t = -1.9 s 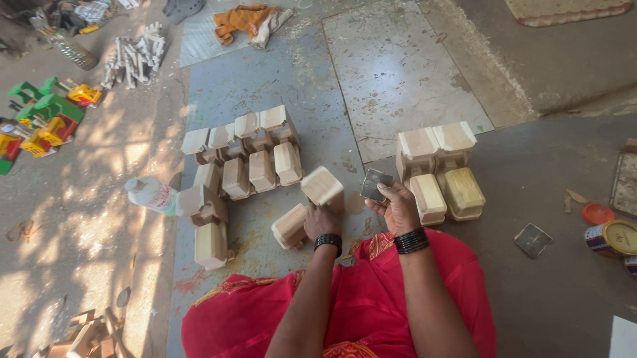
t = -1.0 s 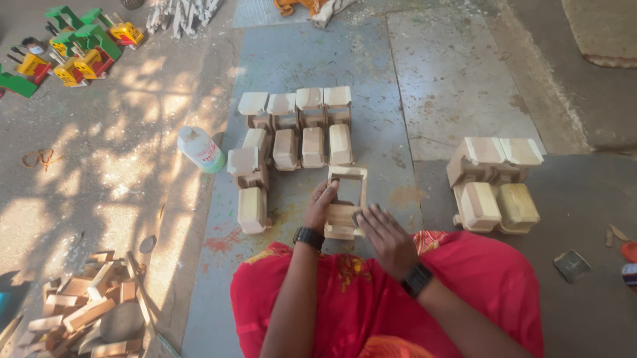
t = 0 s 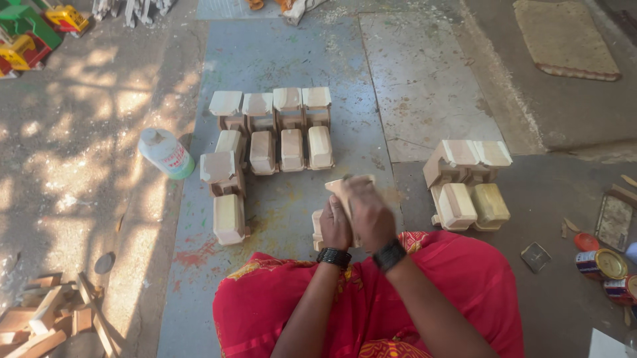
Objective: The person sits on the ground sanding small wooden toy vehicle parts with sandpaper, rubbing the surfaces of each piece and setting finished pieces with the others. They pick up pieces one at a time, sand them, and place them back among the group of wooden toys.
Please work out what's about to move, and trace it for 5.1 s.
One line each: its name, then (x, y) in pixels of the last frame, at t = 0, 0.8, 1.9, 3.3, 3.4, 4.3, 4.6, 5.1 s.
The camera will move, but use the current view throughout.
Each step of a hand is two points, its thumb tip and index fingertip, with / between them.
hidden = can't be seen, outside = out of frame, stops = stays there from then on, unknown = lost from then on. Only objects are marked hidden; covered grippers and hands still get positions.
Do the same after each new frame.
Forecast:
dark sandpaper piece: (349, 182) (342, 181) (331, 217) (347, 217) (341, 225) (358, 213) (352, 221) (335, 187)
wooden toy vehicle body: (345, 207) (339, 204) (339, 206) (329, 200) (329, 201) (326, 203) (324, 204) (343, 203)
left hand: (334, 197)/(344, 201) (328, 193)/(334, 193) (314, 184)/(329, 182) (298, 190)/(310, 184) (299, 192)/(310, 186) (298, 195)/(308, 188) (295, 194)/(305, 185) (325, 198)/(334, 194)
right hand: (362, 194)/(355, 178) (358, 191)/(348, 172) (333, 244)/(321, 226) (354, 236)/(343, 221) (357, 235)/(346, 219) (361, 235)/(352, 218) (363, 234)/(354, 218) (342, 197)/(337, 184)

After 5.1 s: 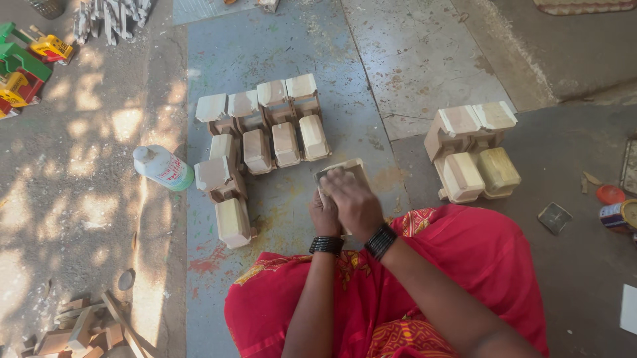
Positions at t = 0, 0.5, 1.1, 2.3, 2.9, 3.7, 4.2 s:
dark sandpaper piece: (329, 176) (332, 177) (338, 175) (344, 184) (408, 189) (499, 170) (519, 172)
wooden toy vehicle body: (344, 189) (341, 188) (338, 192) (343, 196) (366, 207) (392, 164) (388, 160)
left hand: (324, 186)/(334, 181) (323, 184)/(335, 185) (328, 189)/(334, 183) (323, 184)/(337, 183) (370, 201)/(361, 194) (420, 157)/(389, 139) (409, 153)/(396, 148)
right hand: (339, 185)/(331, 172) (344, 183)/(335, 169) (349, 184)/(338, 168) (351, 198)/(339, 184) (415, 191)/(411, 184) (507, 178)/(510, 169) (523, 180)/(528, 173)

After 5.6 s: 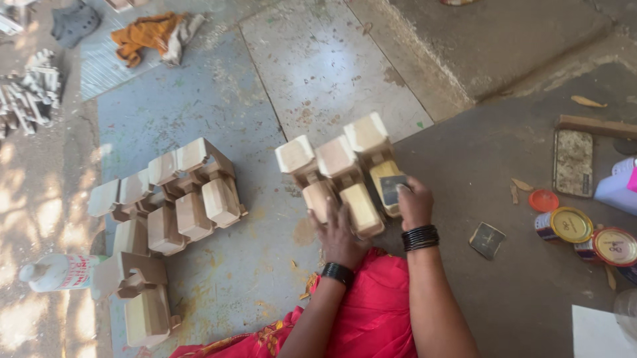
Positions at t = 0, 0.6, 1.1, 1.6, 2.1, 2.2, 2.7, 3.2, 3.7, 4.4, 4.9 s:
dark sandpaper piece: (394, 189) (392, 175) (394, 188) (373, 199) (335, 225) (321, 241) (293, 248) (286, 264) (297, 270) (278, 276) (274, 246)
wooden toy vehicle body: (310, 180) (305, 165) stops
wooden toy vehicle body: (136, 296) (136, 296) (130, 285) (242, 256) (258, 244) stops
striped wooden toy vehicle body: (349, 186) (342, 171) stops
yellowish wooden toy vehicle body: (378, 162) (371, 151) stops
left hand: (374, 245)/(346, 202) (352, 218)/(338, 186) (173, 282)/(140, 272) (267, 275)/(242, 267) (337, 283)/(339, 277) (343, 290)/(343, 288) (257, 268)/(257, 263) (268, 275)/(266, 266) (291, 290)/(261, 247) (285, 294)/(259, 249) (286, 293)/(251, 243)
right hand: (399, 182)/(397, 175) (393, 168)/(393, 166) (396, 187)/(398, 172) (372, 195)/(375, 178) (331, 226)/(331, 214) (317, 235)/(316, 230) (301, 265)/(301, 259) (292, 267)/(282, 261) (304, 273)/(298, 262) (284, 276)/(280, 268) (286, 268)/(286, 267)

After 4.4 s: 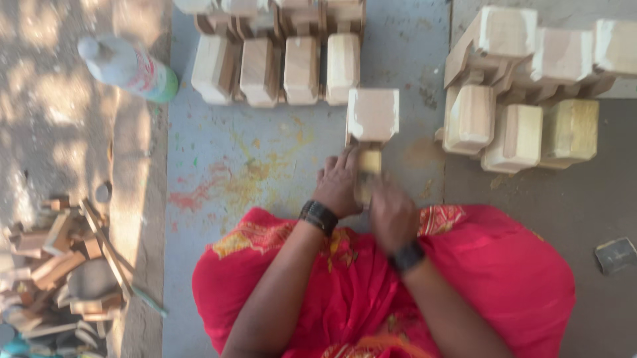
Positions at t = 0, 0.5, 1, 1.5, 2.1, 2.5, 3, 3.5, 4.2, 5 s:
dark sandpaper piece: (368, 184) (376, 150) (372, 192) (375, 169) (374, 124) (373, 88) (381, 107) (397, 103) (410, 77) (438, 131)
wooden toy vehicle body: (369, 145) (370, 144) (371, 143) (374, 141) (386, 138) (389, 142) (392, 134) stops
left hand: (366, 204)/(357, 145) (369, 204)/(355, 136) (325, 176)/(327, 141) (349, 167)/(356, 151) (386, 162)/(378, 134) (417, 189)/(413, 150) (421, 168)/(416, 141) (419, 165)/(416, 140) (414, 178)/(413, 148) (398, 177)/(418, 148)
right hand: (377, 188)/(373, 177) (381, 180)/(377, 177) (382, 192)/(369, 176) (375, 190)/(373, 181) (412, 181)/(403, 162) (382, 113)/(370, 95) (392, 100)/(387, 91) (402, 115)/(394, 95) (406, 110)/(397, 88) (441, 160)/(427, 137)

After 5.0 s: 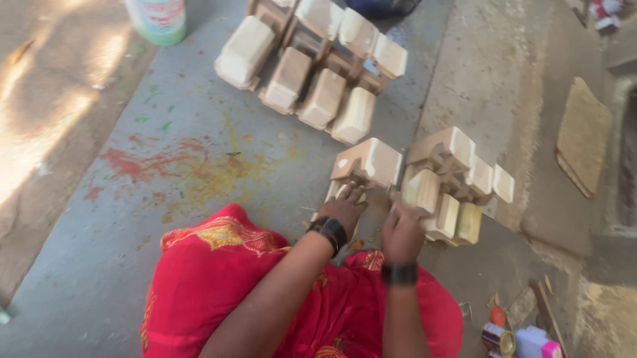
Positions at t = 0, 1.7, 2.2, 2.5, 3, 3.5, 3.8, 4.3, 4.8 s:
dark sandpaper piece: (395, 197) (342, 223) (349, 206) (350, 203) (314, 247) (339, 208) (334, 196) (351, 225) (339, 221)
wooden toy vehicle body: (354, 184) (355, 192) (355, 192) (355, 192) (355, 192) (340, 187) (343, 188) (320, 193) (308, 202)
right hand: (390, 219)/(385, 198) (346, 230)/(340, 217) (345, 225)/(341, 212) (343, 226)/(343, 212) (330, 257)/(324, 240) (336, 230)/(334, 212) (333, 221)/(331, 203) (351, 224)/(356, 222) (338, 222)/(336, 222)

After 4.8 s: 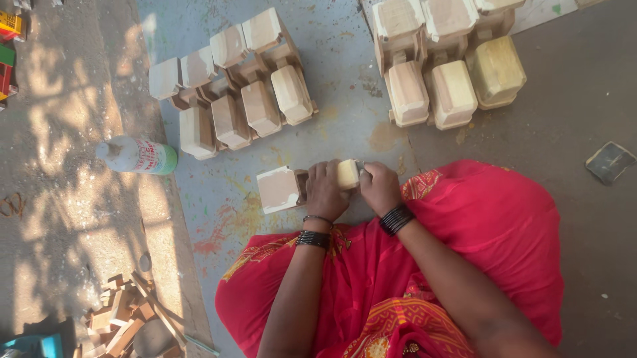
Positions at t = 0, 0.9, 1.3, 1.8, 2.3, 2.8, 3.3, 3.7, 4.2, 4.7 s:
dark sandpaper piece: (363, 171) (355, 178) (362, 171) (361, 163) (372, 161) (369, 168) (379, 164) (361, 167) stops
wooden toy vehicle body: (308, 184) (309, 184) (306, 183) (307, 183) (310, 182) (311, 182) (309, 181) (307, 180) (307, 181) (312, 158)
right hand: (362, 173)/(363, 174) (354, 183)/(348, 166) (360, 173)/(365, 172) (360, 165)/(362, 162) (374, 159)/(378, 149) (378, 167)/(371, 163) (381, 169)/(377, 160) (365, 172)/(359, 159) (365, 169)/(363, 165) (367, 169)/(361, 159)

